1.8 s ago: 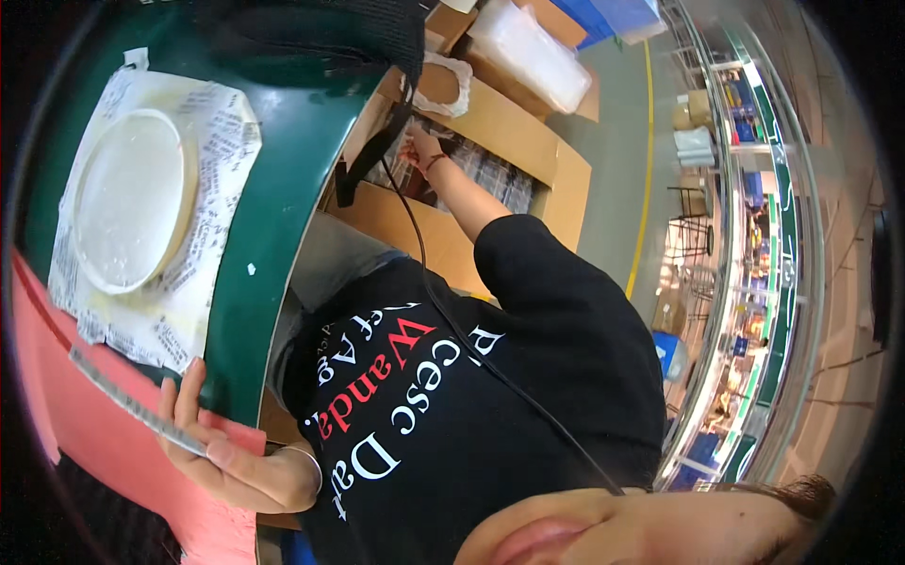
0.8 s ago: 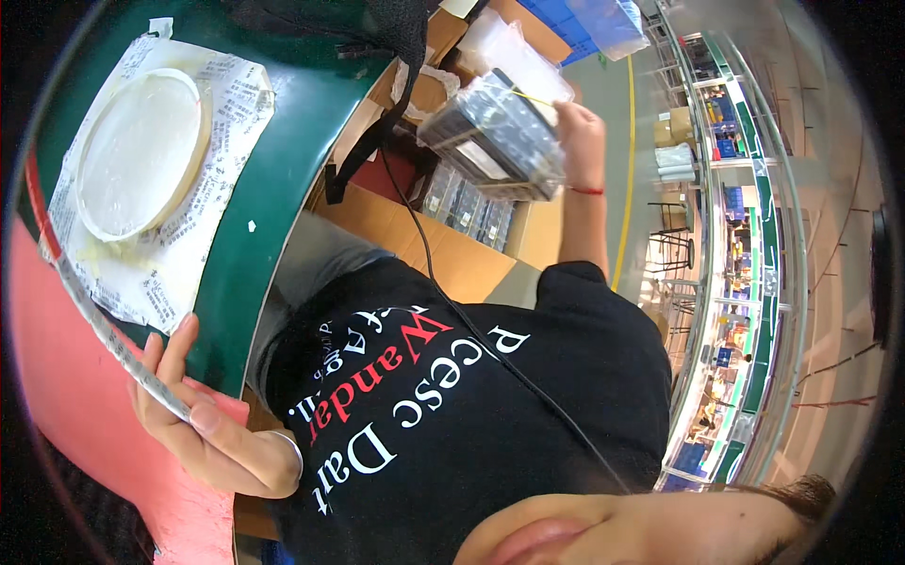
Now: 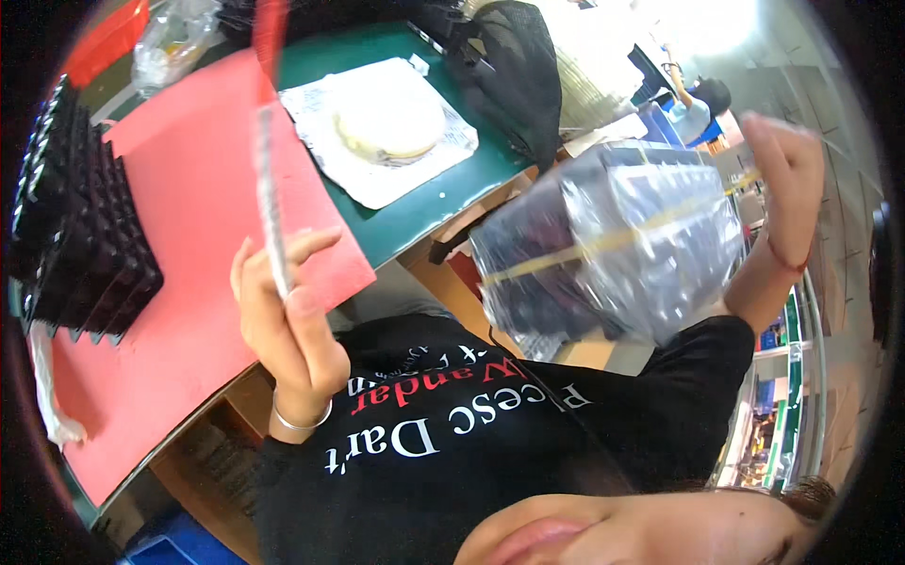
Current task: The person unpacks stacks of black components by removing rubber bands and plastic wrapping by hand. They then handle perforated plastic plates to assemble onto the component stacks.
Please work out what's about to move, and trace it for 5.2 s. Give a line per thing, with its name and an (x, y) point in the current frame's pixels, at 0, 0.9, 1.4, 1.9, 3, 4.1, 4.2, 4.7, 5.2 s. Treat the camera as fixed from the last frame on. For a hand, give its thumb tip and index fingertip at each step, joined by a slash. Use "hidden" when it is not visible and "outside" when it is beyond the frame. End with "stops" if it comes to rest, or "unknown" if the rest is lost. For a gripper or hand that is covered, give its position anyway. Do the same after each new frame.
red and white paintbrush: (264, 120) (188, 198) (179, 217) (145, 239) (146, 210) (423, 142) (432, 140) (449, 164) (492, 132)
plastic-wrapped stack of black trays: (608, 247) (269, 77) (265, 76) (229, 79) hidden (210, 95) stops
yellow rubber band: (594, 247) (280, 74) (253, 76) (260, 53) hidden (227, 77) stops
left hand: (291, 288)/(306, 275) (249, 324)/(262, 318) (251, 329)/(265, 324) (245, 349)/(254, 302) (232, 325)/(236, 284) (393, 276)/(390, 257) (401, 273)/(395, 256) (330, 273)/(309, 264) (334, 267)/(316, 257)

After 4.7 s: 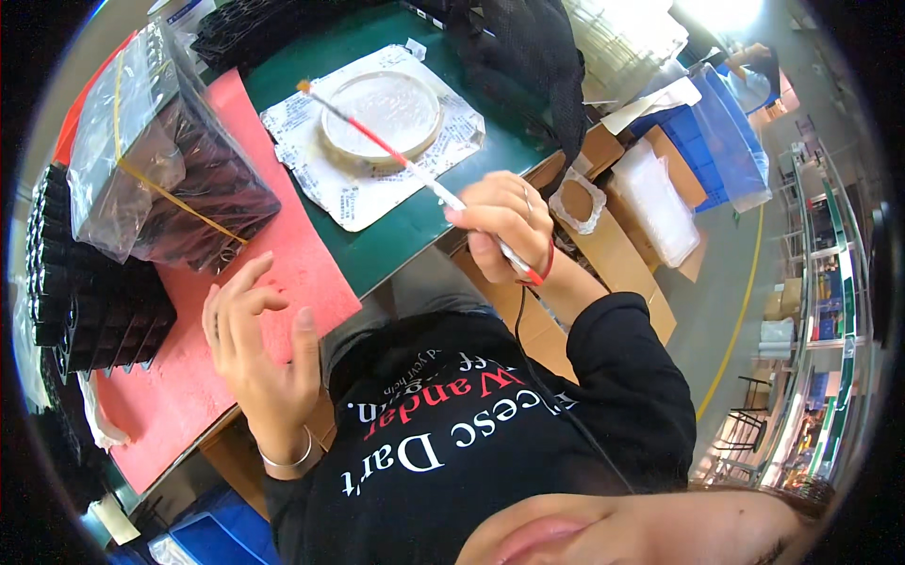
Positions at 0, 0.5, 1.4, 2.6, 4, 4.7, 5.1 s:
red and white paintbrush: (421, 175) (483, 122) (421, 58) (364, 72) stops
round dish on printed paper: (379, 120) (379, 120) (356, 66) (324, 62) stops
left hand: (308, 308)/(286, 302) (326, 292)/(304, 286) (330, 298)/(304, 288) (222, 325)/(169, 271) (224, 261)/(210, 192) (269, 296)/(330, 267) (240, 435)/(175, 308)
right hand: (473, 227)/(460, 216) (540, 144)/(521, 141) (429, 67)/(428, 60) (350, 210)/(338, 178) (209, 146)/(171, 122) (200, 148)/(180, 111) (278, 262)/(258, 248)

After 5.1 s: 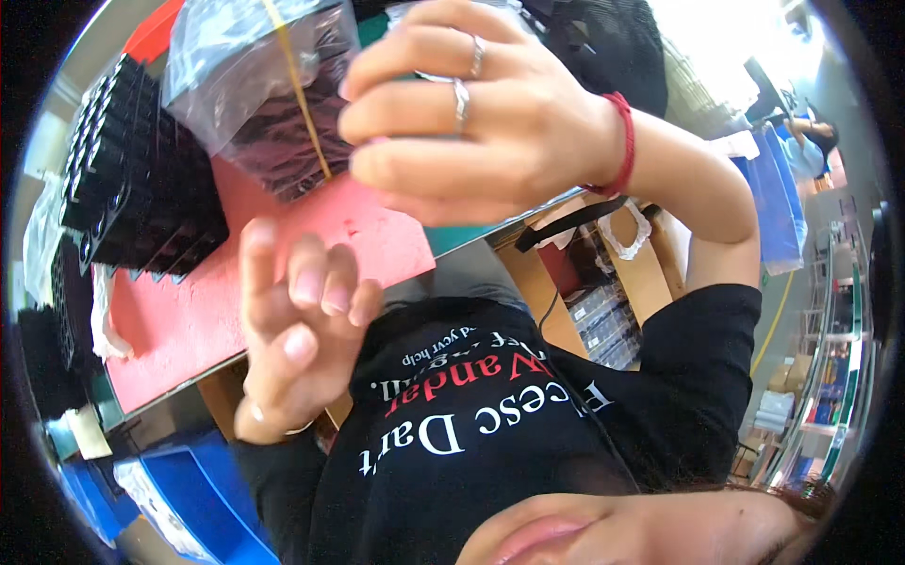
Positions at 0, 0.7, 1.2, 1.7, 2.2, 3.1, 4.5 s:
plastic-wrapped stack of black trays: (269, 92) (269, 92) (269, 92) (269, 92) (262, 98) (290, 98) (279, 70)
yellow rubber band: (294, 78) (294, 78) (294, 78) (294, 78) (302, 170) (386, 128) hidden
left hand: (304, 363)/(264, 210) (308, 293)/(315, 202) (344, 307)/(322, 245) (247, 259)/(208, 264) (208, 86)/(207, 8) (236, 53)/(230, 6) (208, 75)/(217, 17)
right hand: (399, 191)/(393, 168) (392, 235)/(397, 205) (375, 278)/(384, 231) (393, 165)/(385, 157) (334, 122)/(313, 112) (417, 121)/(433, 109) outside

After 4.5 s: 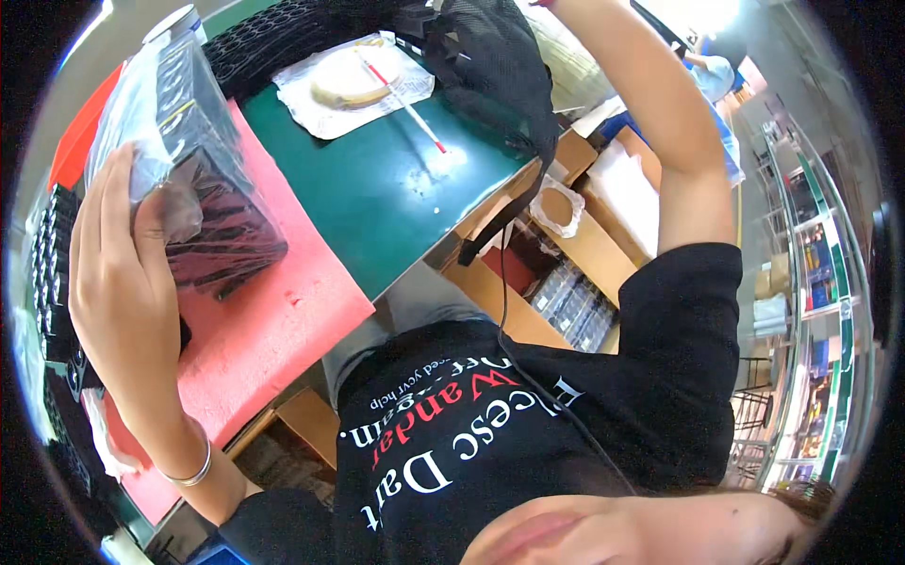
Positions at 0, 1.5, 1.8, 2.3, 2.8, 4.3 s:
plastic-wrapped stack of black trays: (191, 177) (183, 204) (183, 204) (183, 204) (163, 198) (155, 190)
yellow rubber band: hidden (311, 411) (158, 435) hidden hidden hidden
left hand: (133, 201)/(126, 145) (269, 379)/(258, 354) (121, 425)/(118, 419) (139, 364)/(101, 337) (51, 238)/(52, 239) (148, 302)/(129, 305)
right hand: outside (366, 304)/(356, 303) (376, 273)/(365, 266) (328, 199)/(283, 177) (213, 145)/(212, 143) (273, 221)/(295, 213)

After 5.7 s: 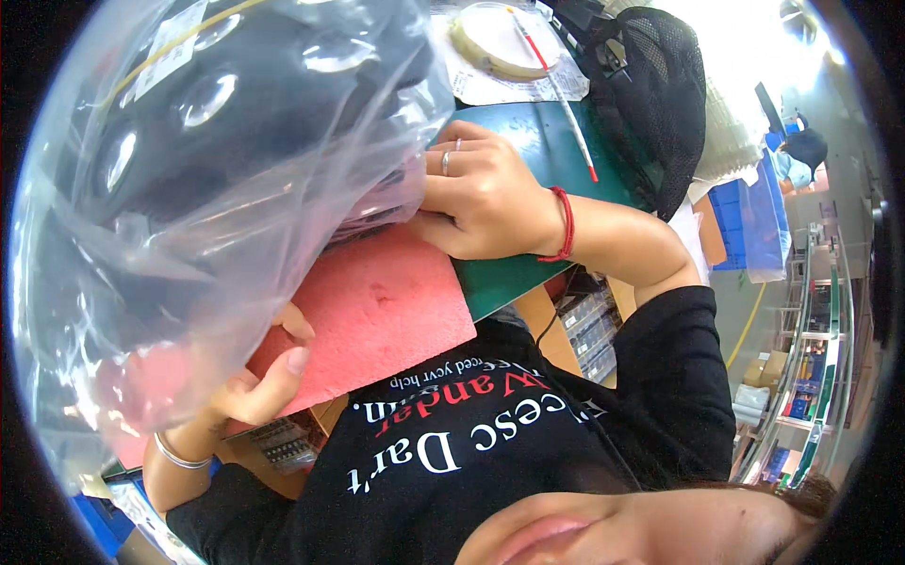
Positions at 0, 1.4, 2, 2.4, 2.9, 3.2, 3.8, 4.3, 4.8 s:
plastic-wrapped stack of black trays: (233, 155) (252, 158) (276, 178) (275, 180) (285, 171) (277, 187) (283, 185) stops
left hand: (301, 351)/(290, 338) (241, 246)/(257, 235) (246, 243)/(273, 265) (240, 261)/(262, 284) (261, 255)/(275, 264) (248, 246)/(267, 278) (270, 261)/(274, 284) (270, 252)/(275, 264) (275, 260)/(278, 268)
right hand: (408, 216)/(416, 204) (407, 158)/(414, 174) (415, 159)/(419, 169) (421, 162)/(419, 165) (417, 162)/(422, 165) (424, 153)/(427, 163) (423, 161)/(442, 194) (420, 154)/(434, 182) (416, 148)/(433, 183)

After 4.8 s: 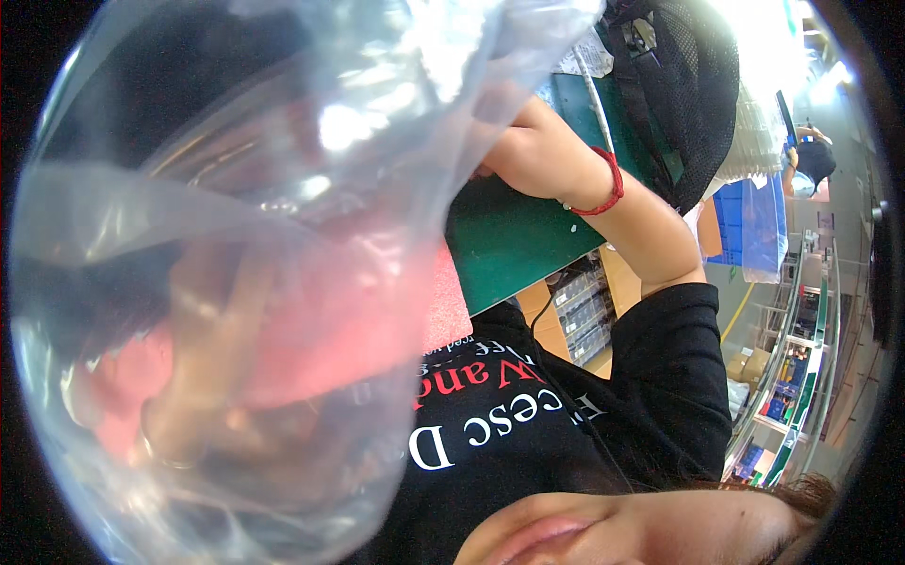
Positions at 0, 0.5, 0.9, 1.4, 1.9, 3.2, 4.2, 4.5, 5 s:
plastic-wrapped stack of black trays: (269, 155) (270, 155) (274, 156) (270, 151) (273, 117) (249, 131) (240, 145) (256, 129) (257, 115)
left hand: (253, 242)/(258, 247) (270, 256)/(261, 253) (238, 225)/(257, 252) (242, 228)/(256, 249) (245, 220)/(258, 251) (231, 251)/(230, 235) (253, 253)/(244, 246) (262, 251)/(258, 240) (250, 245)/(249, 235)
right hand: (421, 118)/(438, 158) (434, 127)/(448, 136) (430, 130)/(440, 132) (416, 173)/(436, 130) (427, 170)/(442, 152) (442, 179)/(465, 170) (433, 180)/(458, 172) (435, 179)/(458, 167) (443, 175)/(473, 176)

